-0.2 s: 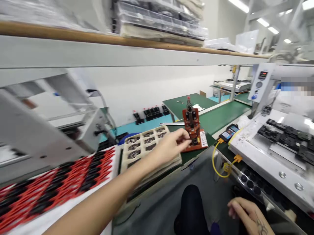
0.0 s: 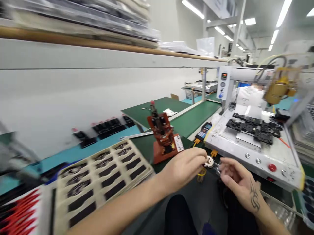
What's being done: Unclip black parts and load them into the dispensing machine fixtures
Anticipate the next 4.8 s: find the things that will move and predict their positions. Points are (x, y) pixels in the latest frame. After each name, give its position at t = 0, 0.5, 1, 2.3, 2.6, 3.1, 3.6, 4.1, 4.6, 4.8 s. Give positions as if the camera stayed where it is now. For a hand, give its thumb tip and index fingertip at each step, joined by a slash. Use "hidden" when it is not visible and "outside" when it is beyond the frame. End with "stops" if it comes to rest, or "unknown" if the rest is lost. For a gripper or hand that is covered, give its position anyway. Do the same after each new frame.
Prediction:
round black watch case: (209, 161) (263, 157) outside hidden hidden (277, 125) stops
round black watch case: hidden hidden hidden (257, 121) (253, 128) (257, 146) (258, 157) (257, 159) stops
left hand: (203, 162)/(207, 167) (255, 163)/(259, 165) (272, 130)/(268, 124) (260, 127)/(258, 121) (253, 134)/(254, 126) (255, 153)/(262, 143) (257, 164)/(262, 152) (258, 168)/(261, 155) stops
right hand: (222, 175)/(219, 162) (251, 168)/(251, 156) (305, 153)/(307, 147) (266, 128)/(265, 128) (266, 128)/(267, 129) (282, 135)/(275, 135) (266, 163)/(262, 155) (265, 165)/(260, 157) stops

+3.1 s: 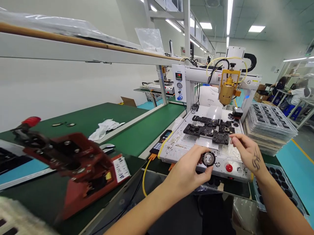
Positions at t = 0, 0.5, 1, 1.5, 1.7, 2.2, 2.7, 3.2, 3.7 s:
round black watch case: (209, 159) (211, 171) (212, 174) (211, 174) (211, 175) (211, 175) (211, 175) (210, 176) (185, 143)
left hand: (207, 166)/(212, 154) (210, 179)/(212, 165) (211, 185)/(211, 169) (210, 184)/(211, 168) (210, 184)/(211, 168) (210, 184)/(211, 168) (209, 183)/(211, 168) (209, 185)/(211, 170) (187, 145)/(186, 141)
right hand: (233, 139)/(228, 138) (218, 176)/(215, 167) (217, 178)/(214, 169) (218, 179)/(214, 170) (218, 179)/(214, 170) (218, 179)/(214, 170) (218, 179)/(214, 171) (216, 180)/(213, 172) (226, 188)/(221, 186)

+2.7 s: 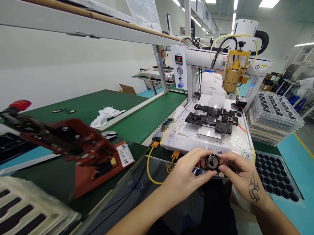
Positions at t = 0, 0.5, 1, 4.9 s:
round black watch case: (212, 162) (212, 163) (187, 130) (189, 131)
left hand: (212, 170)/(214, 157) (212, 172)/(214, 159) (189, 133)/(187, 129) (166, 130)/(162, 128)
right hand: (220, 167)/(217, 159) (219, 168)/(215, 160) (228, 175)/(223, 173) unknown

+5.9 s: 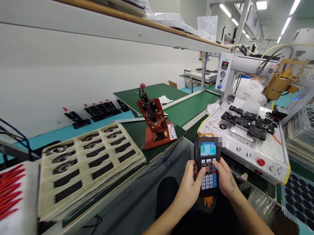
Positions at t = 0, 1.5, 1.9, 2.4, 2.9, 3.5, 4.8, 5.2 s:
right hand: (213, 159)/(208, 156) (207, 179)/(206, 168) (208, 180)/(206, 169) (208, 180)/(207, 169) (208, 180)/(206, 169) (208, 181)/(206, 168) (208, 175)/(206, 169) (210, 175)/(210, 167)

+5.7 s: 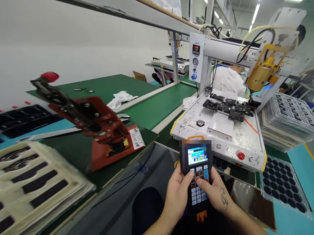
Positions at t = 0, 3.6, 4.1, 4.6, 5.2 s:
black and orange keypad controller: (197, 176) (180, 174) (193, 178) (194, 181) (194, 182)
right hand: (196, 180)/(196, 168) (183, 183)/(184, 176) (192, 183)/(192, 175) (194, 190)/(194, 176) (193, 186)/(193, 178)

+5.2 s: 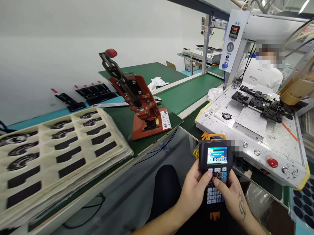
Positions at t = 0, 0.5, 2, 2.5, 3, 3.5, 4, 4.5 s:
black and orange keypad controller: (216, 174) (217, 173) (223, 162) (221, 163) (219, 164) (219, 169) (219, 172) (218, 173)
right hand: (214, 176)/(213, 168) (215, 177)/(214, 166) (222, 177)/(218, 152) unknown

